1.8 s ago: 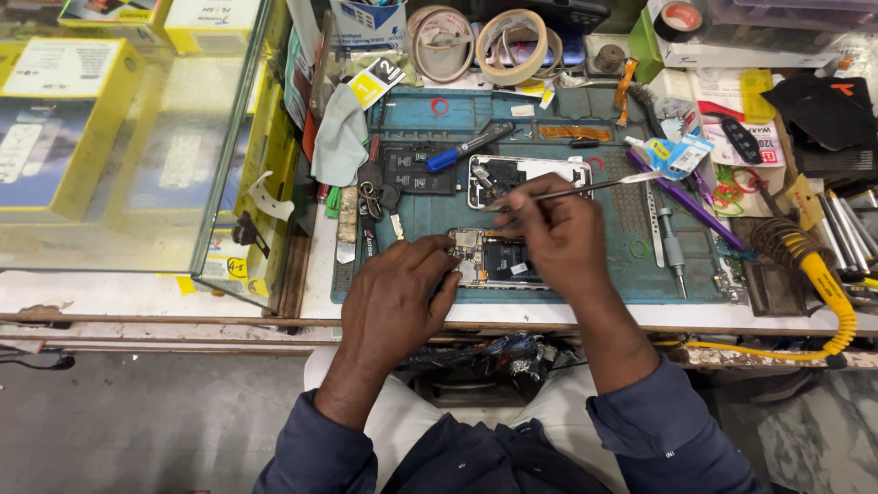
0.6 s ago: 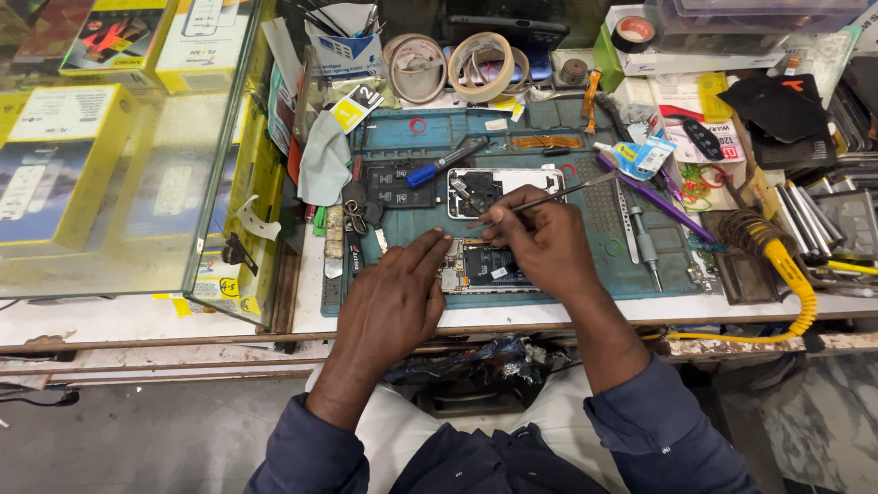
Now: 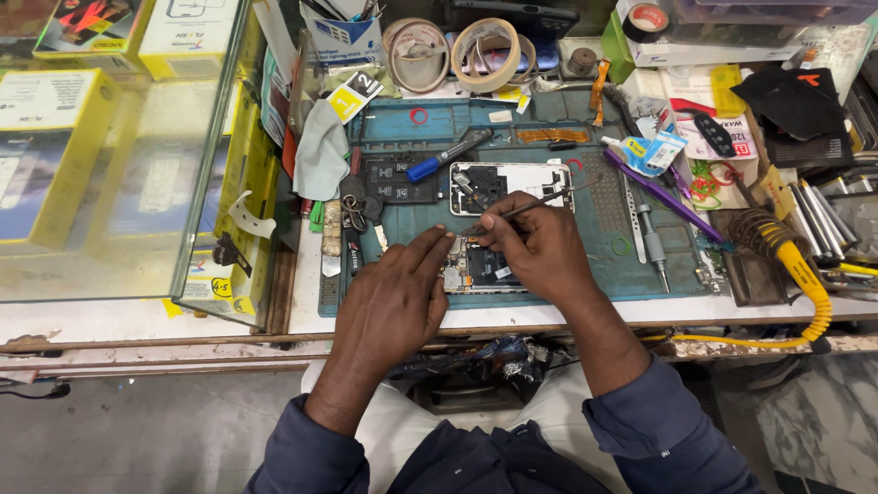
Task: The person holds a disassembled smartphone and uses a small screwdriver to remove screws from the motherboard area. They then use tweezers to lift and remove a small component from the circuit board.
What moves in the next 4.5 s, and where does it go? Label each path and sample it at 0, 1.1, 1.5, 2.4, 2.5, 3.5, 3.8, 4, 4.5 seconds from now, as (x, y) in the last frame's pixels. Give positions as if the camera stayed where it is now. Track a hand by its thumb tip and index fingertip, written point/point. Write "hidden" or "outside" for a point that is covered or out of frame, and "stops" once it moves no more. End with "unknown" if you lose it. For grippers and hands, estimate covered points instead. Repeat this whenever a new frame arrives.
thin metal pry tool: (528, 207) (520, 222) (540, 213) (463, 220) (459, 229) (530, 341) (527, 346) (541, 301) (494, 180)
right hand: (486, 218)/(486, 223) (483, 227)/(484, 227) (495, 213)/(495, 210) (469, 237)/(467, 228) (472, 240)/(472, 231) (536, 358)/(519, 348) (523, 371)/(526, 355) (525, 313)/(512, 303) (473, 193)/(481, 175)

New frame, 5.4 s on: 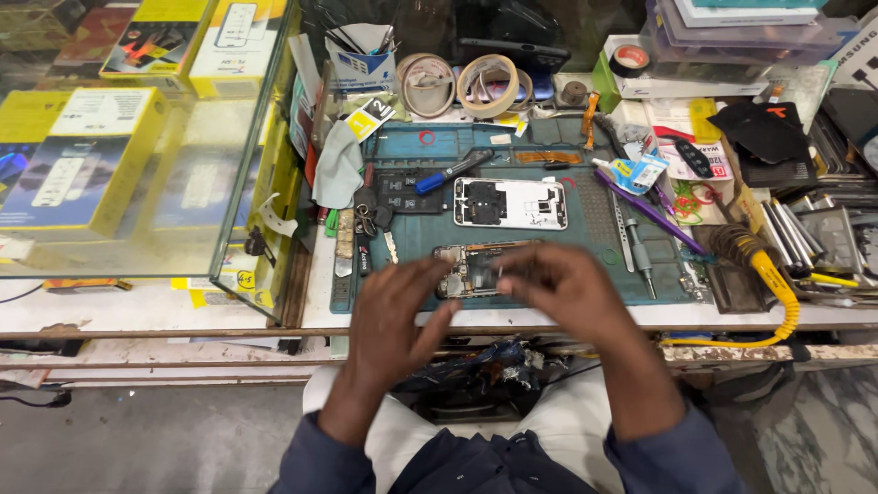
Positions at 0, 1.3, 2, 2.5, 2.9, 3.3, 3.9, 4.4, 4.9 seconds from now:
thin metal pry tool: (528, 279) (589, 332) (588, 355) (581, 358) (587, 353) (584, 357) (580, 354) stops
small circuit board: (483, 276) (487, 327) (491, 326) (491, 322) (491, 322) (490, 325) stops
left hand: (458, 300)/(451, 259) (480, 338)/(489, 330) (484, 341)/(491, 324) (485, 339)/(491, 321) (484, 339)/(490, 317) (486, 344)/(489, 311) stops
right hand: (503, 289)/(496, 267) (554, 321)/(543, 312) (535, 347)/(536, 335) (530, 349)/(530, 336) (532, 340)/(534, 330) (531, 347)/(532, 333) (528, 344)/(526, 329) stops

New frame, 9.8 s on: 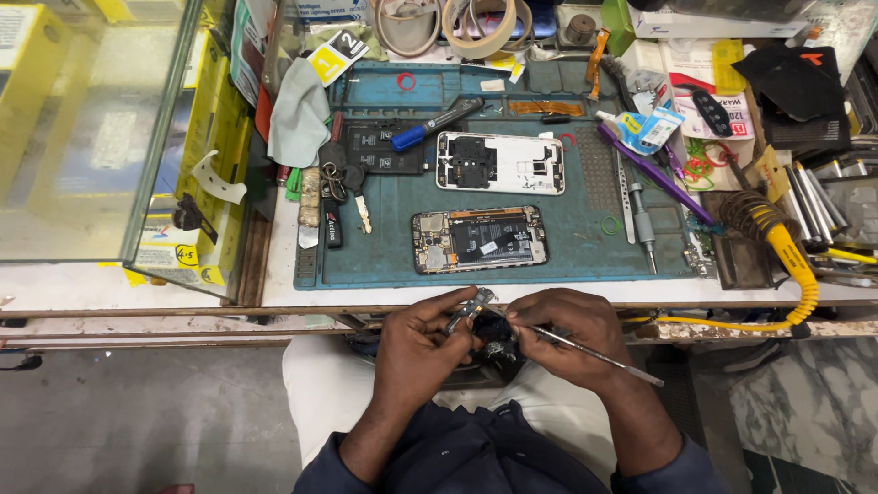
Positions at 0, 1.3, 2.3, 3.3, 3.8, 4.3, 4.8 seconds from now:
thin metal pry tool: (576, 346) (571, 349) (568, 349) (569, 349) (550, 361) stops
left hand: (469, 326)/(473, 290) (469, 325)/(472, 291) (468, 325)/(472, 291) (473, 338)/(473, 287) (468, 337)/(470, 288) (456, 347)/(470, 286) (452, 347)/(468, 286)
right hand: (518, 331)/(518, 320) (514, 335)/(515, 322) (514, 334)/(514, 321) (514, 333)/(515, 318) (495, 351)/(496, 334) stops

